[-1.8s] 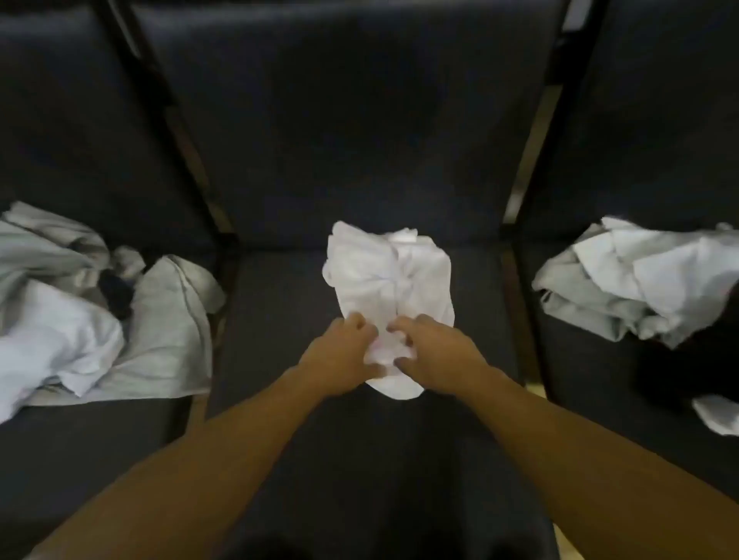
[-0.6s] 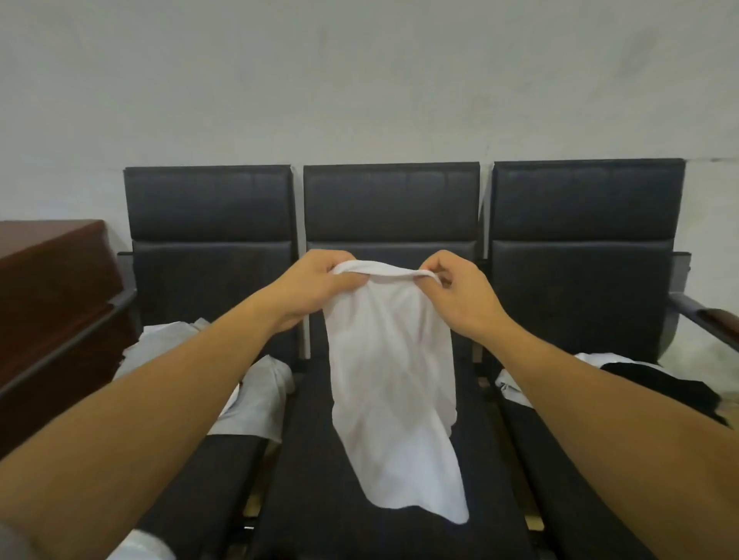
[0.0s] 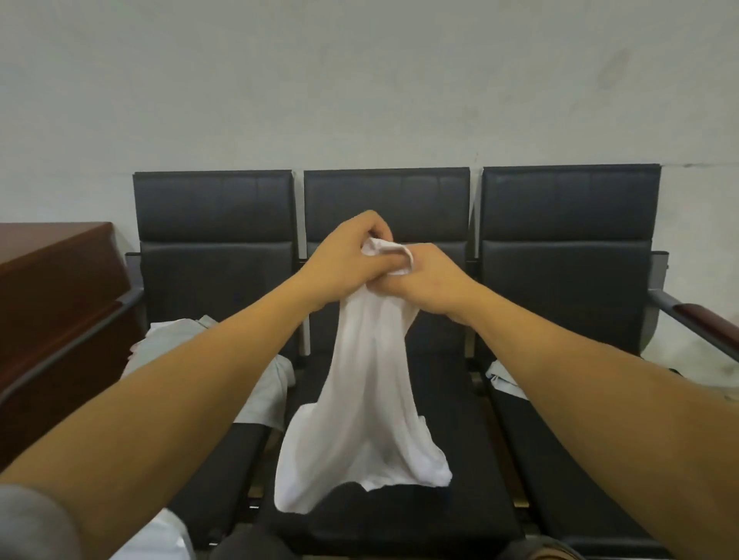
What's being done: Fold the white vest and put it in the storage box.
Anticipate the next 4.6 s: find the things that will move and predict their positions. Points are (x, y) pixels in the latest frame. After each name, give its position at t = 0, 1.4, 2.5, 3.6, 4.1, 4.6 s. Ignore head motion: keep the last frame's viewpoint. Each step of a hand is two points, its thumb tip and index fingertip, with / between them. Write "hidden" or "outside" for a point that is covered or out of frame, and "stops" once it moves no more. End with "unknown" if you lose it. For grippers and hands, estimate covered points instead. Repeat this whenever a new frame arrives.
white vest: (369, 393) (384, 364) (411, 464) (387, 440) (387, 425) (393, 416)
left hand: (407, 259)/(392, 244) (313, 297)/(317, 296) (370, 459)/(361, 438) (366, 373)/(366, 368) (360, 348)/(358, 343) (358, 342)/(369, 344)
right hand: (368, 279)/(370, 269) (443, 307)/(439, 303) (436, 459)/(442, 434) (393, 383)/(396, 370) (393, 367)/(397, 361) (423, 384)/(417, 347)

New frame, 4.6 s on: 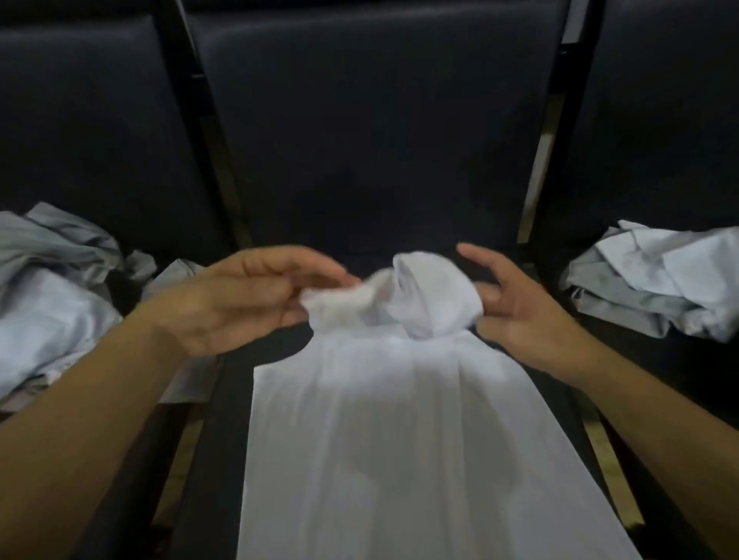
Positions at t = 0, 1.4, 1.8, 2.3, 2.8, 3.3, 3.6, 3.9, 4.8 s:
white vest: (410, 439) (407, 418) (404, 420) (402, 437) (409, 446) (415, 452) (415, 454) (403, 451) (421, 458)
left hand: (309, 277)/(343, 268) (334, 337)/(323, 295) (360, 380)/(361, 383) (374, 374)/(353, 364) (349, 379)/(347, 374) (340, 389)/(330, 402) (330, 408)/(330, 414) (297, 390)/(279, 367) (349, 442)/(345, 377)
right hand: (467, 334)/(454, 256) (483, 379)/(476, 395) (422, 391)/(446, 387) (424, 397)/(438, 405) (453, 396)/(445, 382) (458, 387)/(465, 407) (457, 408)/(465, 436) (449, 411)/(443, 398) (429, 475)/(403, 452)

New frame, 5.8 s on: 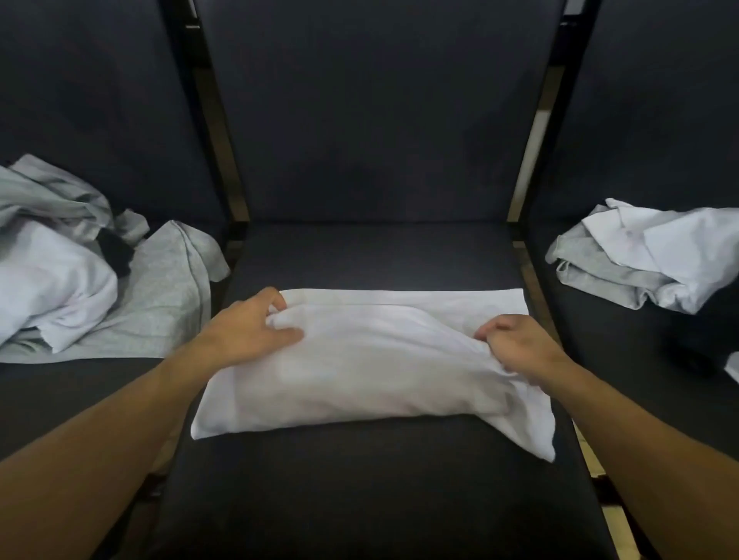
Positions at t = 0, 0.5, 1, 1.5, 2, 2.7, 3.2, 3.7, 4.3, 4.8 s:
white vest: (381, 360) (379, 361) (381, 352) (383, 338) (382, 338) (380, 344) (339, 341) (294, 340) (335, 414) (321, 407)
left hand: (302, 325)/(287, 309) (252, 309)/(251, 317) (248, 286)/(240, 292) (256, 279)/(240, 270) (342, 369)/(333, 304) (536, 408)/(503, 344) unknown
right hand: (489, 333)/(469, 338) (493, 329)/(487, 336) (484, 289)/(500, 297) (506, 271)/(516, 273) (440, 344)/(448, 295) (500, 344)/(516, 313) (396, 260)/(400, 223) (309, 367)/(306, 319) (384, 384)/(392, 350) (303, 421)/(291, 372)

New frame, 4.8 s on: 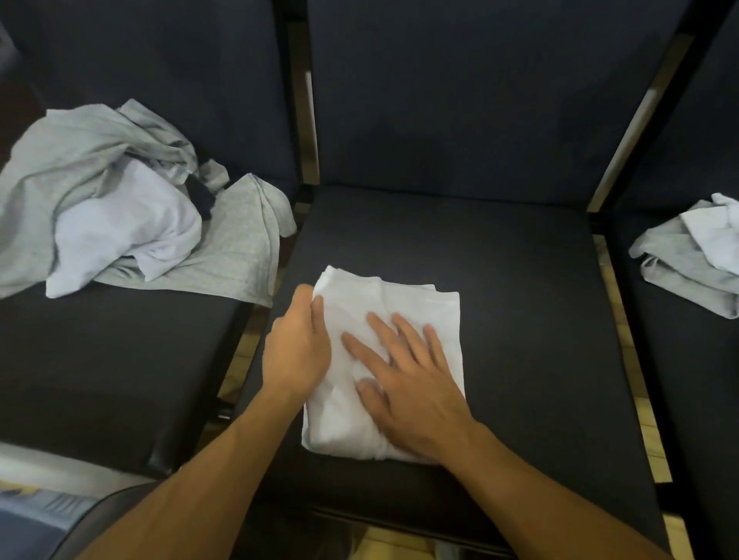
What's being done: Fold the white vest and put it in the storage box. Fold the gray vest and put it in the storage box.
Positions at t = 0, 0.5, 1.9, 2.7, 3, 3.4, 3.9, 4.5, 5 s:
white vest: (383, 364) (379, 372) outside outside outside outside outside hidden hidden
gray vest: (240, 248) (240, 248) (240, 248) (240, 248) (240, 248) (240, 248) (240, 248) (238, 220) (128, 234)
left hand: (315, 297)/(316, 305) (334, 332)/(300, 321) outside outside outside outside outside (182, 274)/(186, 263) outside
right hand: (360, 376)/(353, 328) (414, 374)/(452, 359) outside outside/(51, 517) (101, 559)/(85, 514) outside/(25, 532) outside (203, 283)/(208, 274) outside

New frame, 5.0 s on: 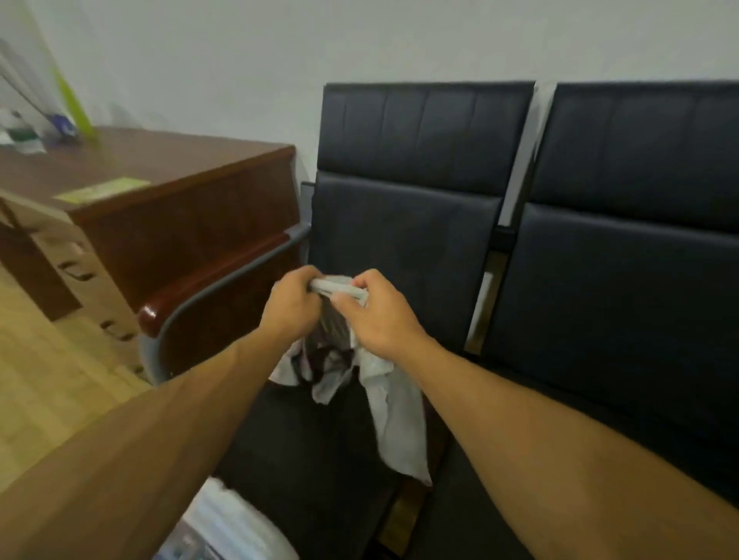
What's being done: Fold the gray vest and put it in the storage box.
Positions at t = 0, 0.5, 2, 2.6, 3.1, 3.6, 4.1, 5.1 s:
gray vest: (375, 375) (261, 339) outside outside outside outside outside (626, 558)
left hand: (313, 294)/(327, 290) (271, 62)/(314, 64) outside (681, 248)/outside (531, 394)/(556, 424) (604, 100)/(629, 109) outside (535, 483)/(504, 436)
right hand: (337, 293)/(347, 291) (314, 64)/(290, 84) outside unknown

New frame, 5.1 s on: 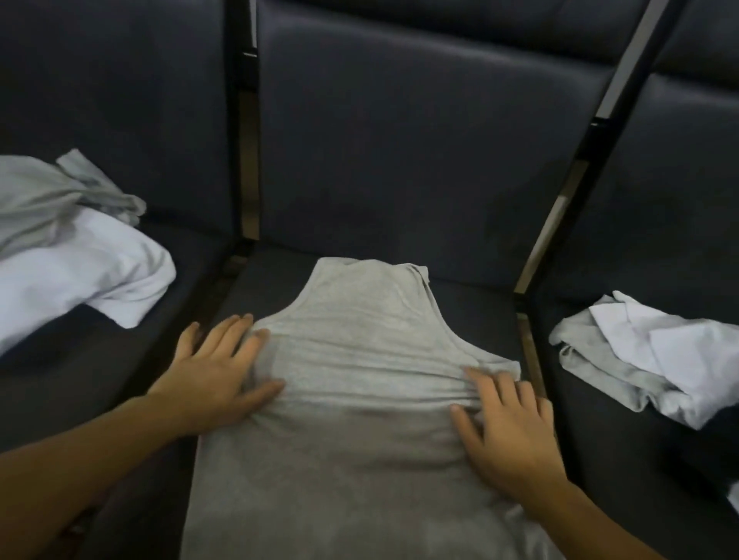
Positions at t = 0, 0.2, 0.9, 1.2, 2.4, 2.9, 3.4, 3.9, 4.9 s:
gray vest: (369, 416) (365, 420) (392, 256) (423, 88) (359, 429) (415, 449) (352, 469) (344, 455) (356, 403)
left hand: (278, 373)/(267, 329) (293, 350)/(279, 322) outside outside (242, 409)/(212, 379) (432, 411)/(436, 370) (245, 471)/(253, 470) (172, 382)/(180, 389) (303, 431)/(304, 353)
right hand: (456, 402)/(466, 369) (436, 357)/(458, 334) (568, 74)/(559, 75) (677, 118)/(688, 85) outside/(248, 547) (436, 526)/(424, 511) (483, 471)/(479, 491) (497, 401)/(498, 404) (427, 409)/(442, 362)

